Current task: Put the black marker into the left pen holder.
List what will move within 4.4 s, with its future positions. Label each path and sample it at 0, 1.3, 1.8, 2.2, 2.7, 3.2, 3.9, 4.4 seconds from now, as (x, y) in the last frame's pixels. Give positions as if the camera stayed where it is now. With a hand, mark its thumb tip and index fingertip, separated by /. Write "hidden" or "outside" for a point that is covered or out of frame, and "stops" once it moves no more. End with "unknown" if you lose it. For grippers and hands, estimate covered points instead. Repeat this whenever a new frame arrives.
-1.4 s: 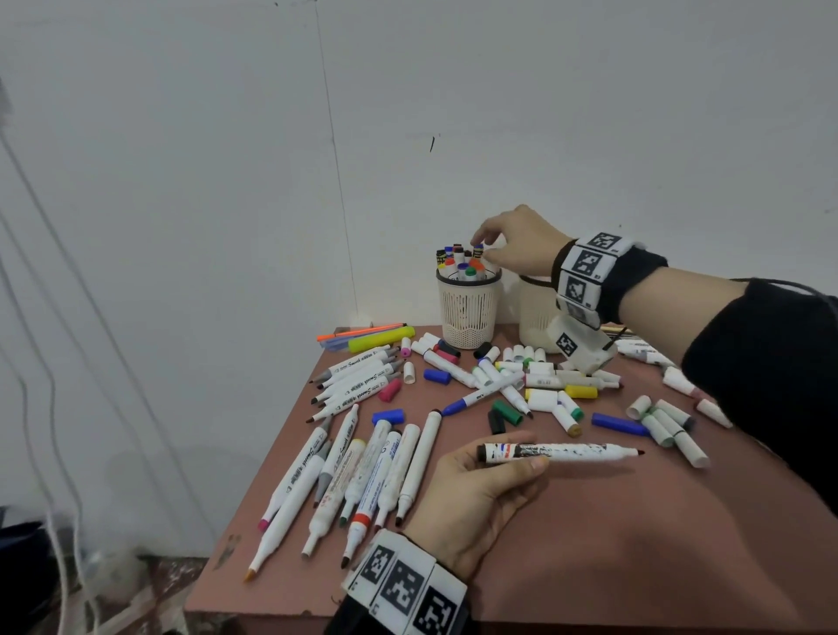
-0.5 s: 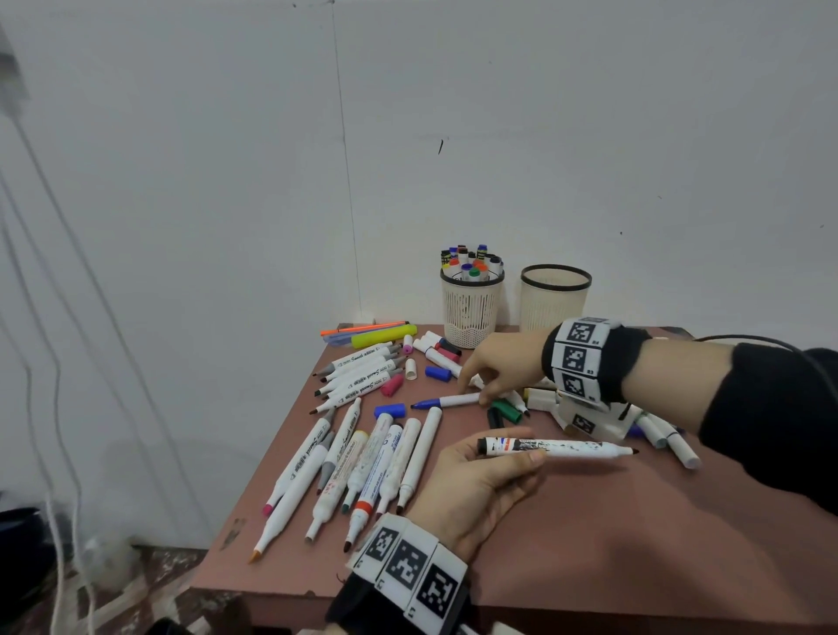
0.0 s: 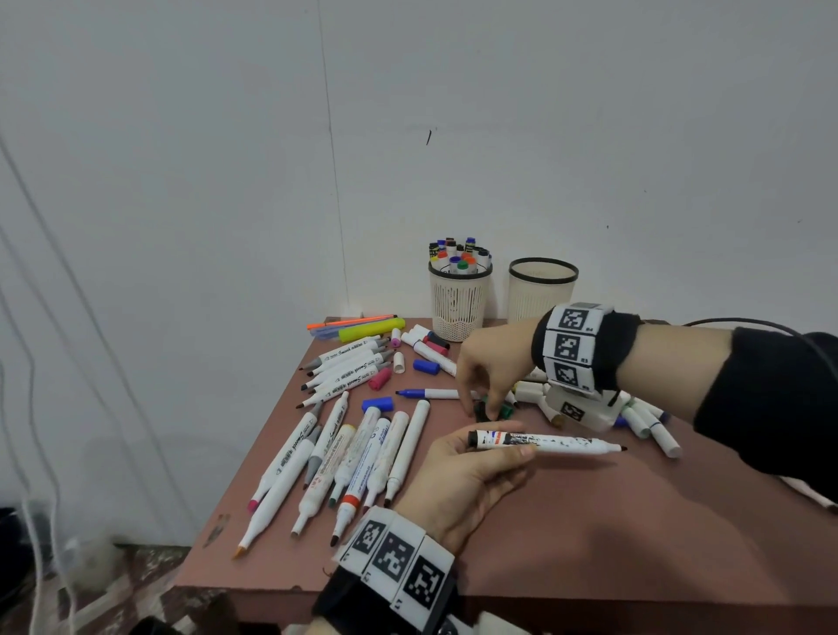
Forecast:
black marker with printed label: (546, 443) (539, 435) (536, 432) (544, 438) (543, 440) (547, 449) (548, 459) (568, 465)
black marker cap: (482, 411) (633, 381) (655, 438) (655, 437) (637, 447) (618, 455) (612, 466) (632, 463)
left hand: (532, 456)/(529, 431) (523, 442)/(521, 427) (518, 433)/(522, 428) (524, 440)/(524, 430) (518, 438)/(522, 434) (526, 449)/(526, 440) (534, 450)/(530, 459) (549, 469)/(549, 468)
right hand: (483, 417)/(465, 410) (633, 394)/(622, 384) (672, 453)/(664, 428) (675, 446)/(674, 428) (657, 451)/(658, 435) (632, 462)/(632, 444) (621, 478)/(616, 460) (631, 468)/(629, 452)

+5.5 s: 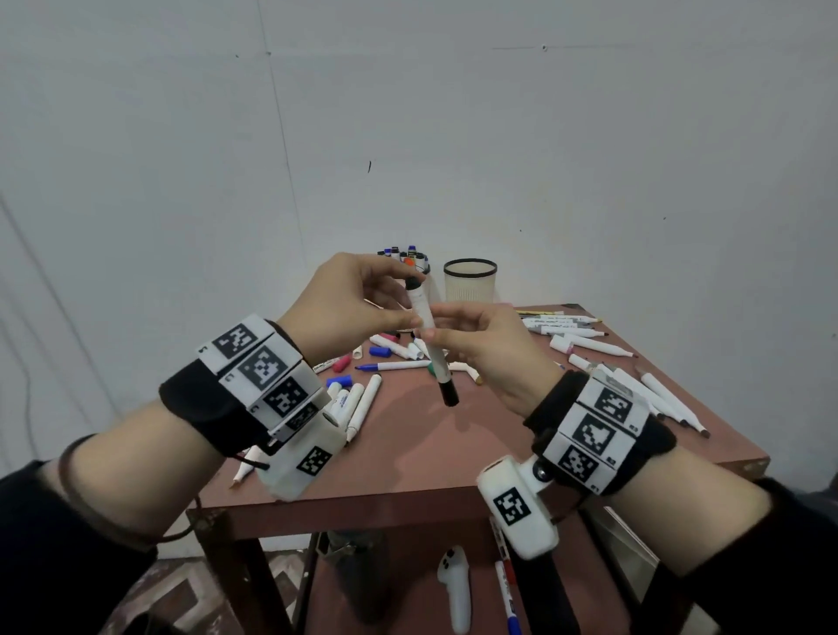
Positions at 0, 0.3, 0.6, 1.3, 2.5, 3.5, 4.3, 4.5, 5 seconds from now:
black marker with printed label: (431, 338) (435, 282) (438, 230) (405, 212) (414, 251) (416, 253) hidden hidden hidden
black marker cap: (449, 393) (431, 334) (424, 276) (396, 241) hidden hidden hidden hidden hidden
plain white marker with black tip: (363, 407) (363, 407) (363, 407) (367, 405) (417, 329) (463, 374) stops
left hand: (420, 320)/(425, 278) (377, 361)/(388, 353) (369, 376)/(389, 384) (367, 378)/(389, 384) (407, 334)/(402, 317) (438, 386)/(434, 374) stops
right hand: (422, 334)/(419, 312) (430, 273)/(433, 252) (437, 221)/(446, 182) (414, 205)/(405, 178) (418, 238)/(417, 232) (420, 236)/(419, 234) (381, 254)/(398, 240) (383, 276)/(391, 249) (393, 226)/(389, 224)

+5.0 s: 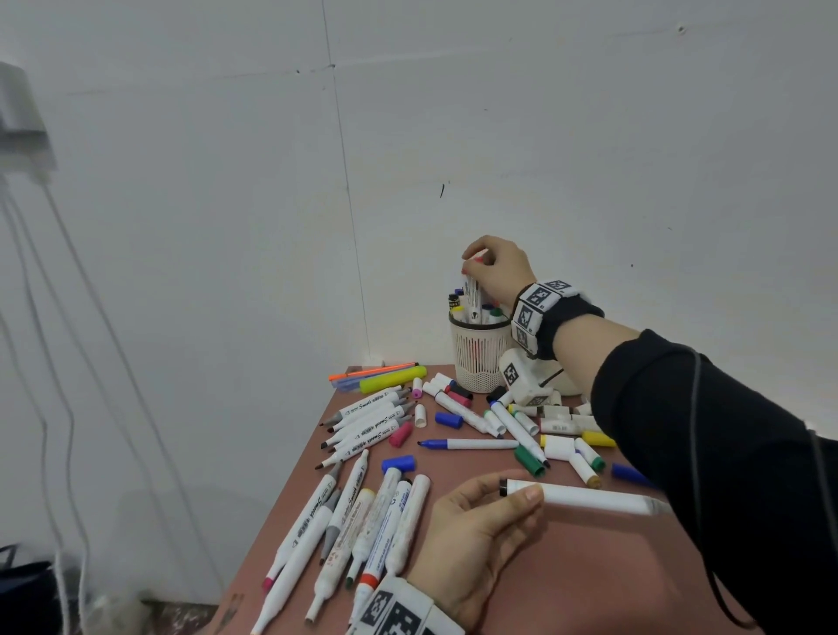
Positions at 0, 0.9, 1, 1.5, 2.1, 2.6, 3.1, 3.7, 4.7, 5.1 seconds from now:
plain white marker with black tip: (583, 498) (590, 495) (589, 494) (589, 484) (589, 487) (585, 489) (582, 489) (587, 482) (577, 474) (583, 480)
black marker cap: (461, 390) (461, 390) (461, 390) (461, 390) (461, 390) (459, 391) (468, 396) (512, 319) (739, 477) (713, 490)
left hand: (545, 504)/(536, 484) (539, 498)/(534, 480) (539, 498)/(533, 480) (539, 506)/(535, 477) (537, 503)/(532, 476) (542, 504)/(534, 479) (542, 504)/(535, 480) (536, 500)/(529, 474) (525, 490)/(520, 470) (525, 490)/(525, 473)
right hand: (469, 263)/(465, 259) (482, 301)/(461, 294) (490, 299)/(468, 284) (575, 444)/(557, 423) (523, 392)/(501, 384) (470, 383)/(467, 383) (473, 403)/(463, 392) (509, 327)/(486, 324) (726, 458)/(727, 447) (703, 476)/(708, 464)

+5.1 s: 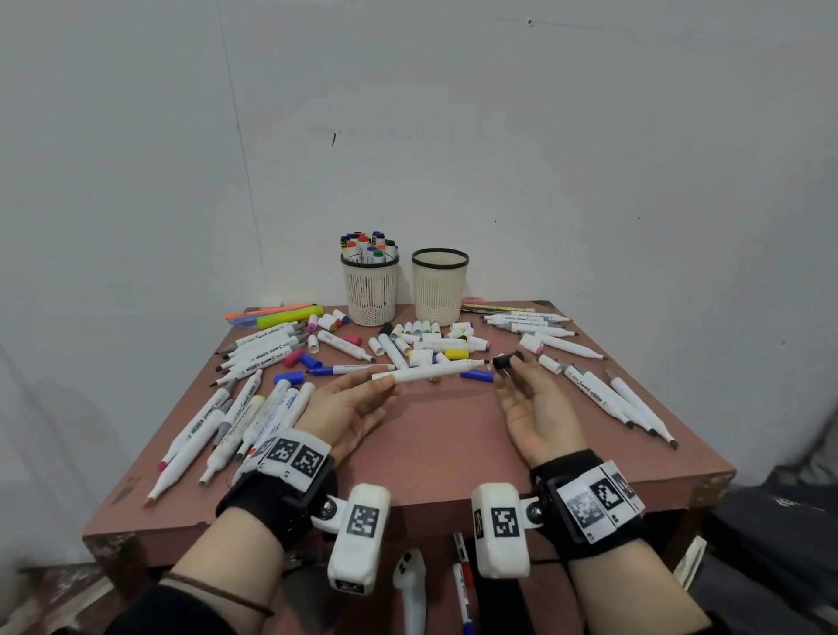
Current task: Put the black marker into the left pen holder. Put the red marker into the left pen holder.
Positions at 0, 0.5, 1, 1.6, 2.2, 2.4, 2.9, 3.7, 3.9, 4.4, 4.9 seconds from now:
plain white marker with black tip: (429, 371) (431, 375) (428, 380) (422, 387) (412, 374) (394, 362) (373, 333) (408, 197) (397, 194) (364, 235) (363, 232)
black marker cap: (503, 361) (498, 363) (479, 375) (475, 384) (472, 377) (451, 384) (378, 420) (372, 234) (368, 226) hidden hidden
white marker with pinkish-red end: (296, 410) (296, 410) (296, 410) (296, 410) (296, 410) (296, 410) (296, 410) (296, 410) (296, 410) (308, 421) (347, 347)
left hand: (387, 381)/(388, 369) (390, 382)/(391, 368) (392, 381)/(396, 374) (389, 383)/(391, 390) (378, 368)/(374, 372) (358, 347)/(344, 336) (371, 288)/(366, 255) (292, 383)/(315, 385) (302, 381)/(325, 383) (310, 389)/(335, 391) (343, 352)/(344, 331)
right hand: (508, 362)/(512, 354) (502, 364)/(503, 353) (478, 378)/(481, 364) (474, 390)/(468, 378) (466, 376)/(466, 364) (444, 389)/(449, 375) (359, 327)/(356, 297) (414, 187)/(423, 142) (405, 185)/(412, 148) (371, 215)/(359, 197) (368, 206)/(362, 194)

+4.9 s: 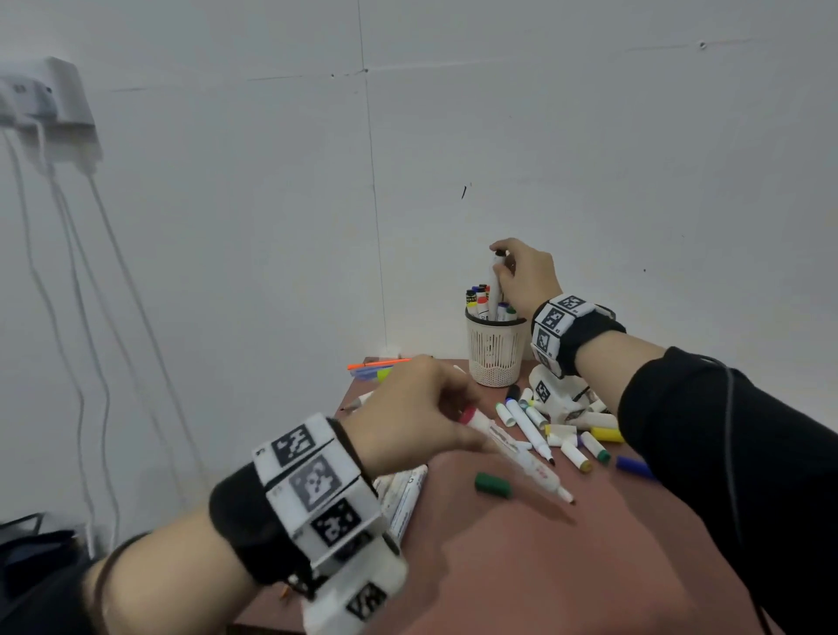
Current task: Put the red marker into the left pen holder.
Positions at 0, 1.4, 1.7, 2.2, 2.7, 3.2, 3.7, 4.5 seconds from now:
plain white marker with black tip: (495, 288) (489, 305) hidden hidden hidden hidden hidden hidden
white marker with pinkish-red end: (516, 454) (561, 485) (555, 487) (551, 487) (548, 485) (549, 483) (559, 489) (562, 487)
pinkish-red marker cap: (476, 404) (476, 404) (476, 404) (476, 404) (477, 404) (500, 366) (593, 356) (661, 465)
left hand: (498, 447)/(497, 418) (542, 504)/(526, 475) (540, 498)/(522, 471) (536, 492)/(521, 466) (538, 493)/(523, 467) (535, 490)/(520, 465) (530, 485)/(518, 464) (521, 478)/(510, 458)
right hand: (502, 261)/(494, 247) (510, 282)/(487, 279) (527, 334)/(506, 330) (541, 408)/(512, 423) (484, 399)/(468, 399) (498, 382)/(494, 377) (594, 367)/(586, 349) (668, 453)/(660, 452)

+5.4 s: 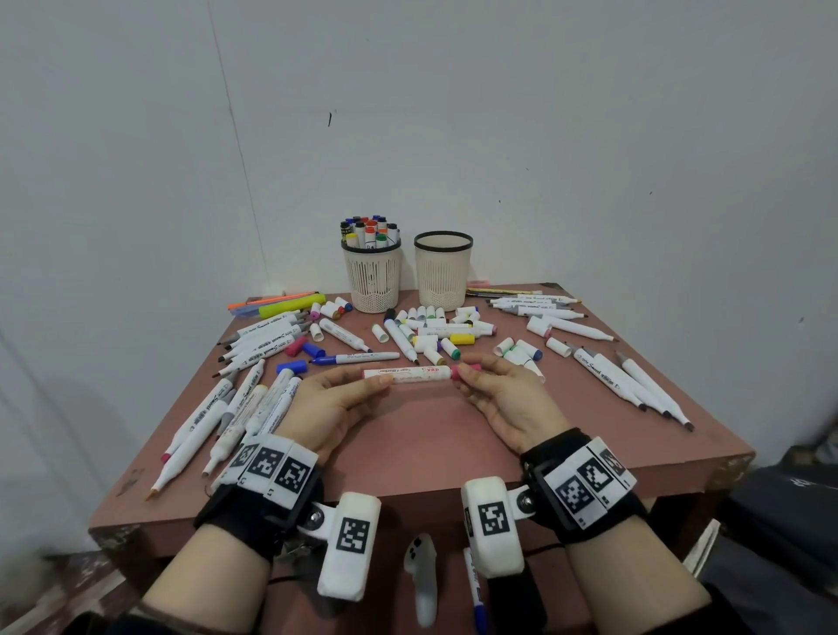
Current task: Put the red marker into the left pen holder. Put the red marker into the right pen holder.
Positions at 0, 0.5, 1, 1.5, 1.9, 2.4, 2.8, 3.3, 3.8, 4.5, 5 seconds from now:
white marker with pinkish-red end: (411, 374) (415, 378) (409, 372) (397, 349) (394, 343) (361, 320) (383, 214) (392, 177) (367, 172) (365, 182) (362, 208)
pinkish-red marker cap: (465, 372) (467, 370) (467, 365) (451, 371) (429, 381) (380, 401) (348, 262) (366, 202) (343, 189) (346, 204) (348, 233)
whiteboard marker with red band: (278, 407) (278, 407) (278, 407) (278, 407) (278, 407) (278, 407) (278, 407) (282, 427) (337, 404) (408, 396) (396, 368)
left hand: (387, 378)/(386, 366) (385, 371)/(385, 384) (378, 365)/(384, 374) (364, 334)/(352, 322) (379, 332)/(371, 306) (342, 283)/(331, 258) (303, 362)/(317, 345) (289, 376)/(314, 380) (307, 361)/(327, 359) (371, 410)/(367, 404) (360, 387)/(362, 383)
right hand: (459, 368)/(460, 358) (452, 371)/(458, 359) (452, 368)/(455, 347) (438, 375)/(439, 360) (415, 380)/(417, 353) (349, 313)/(348, 283) (381, 202)/(392, 138) (399, 174)/(395, 140) (383, 167)/(372, 144) (374, 164)/(362, 147) (363, 183)/(356, 169)

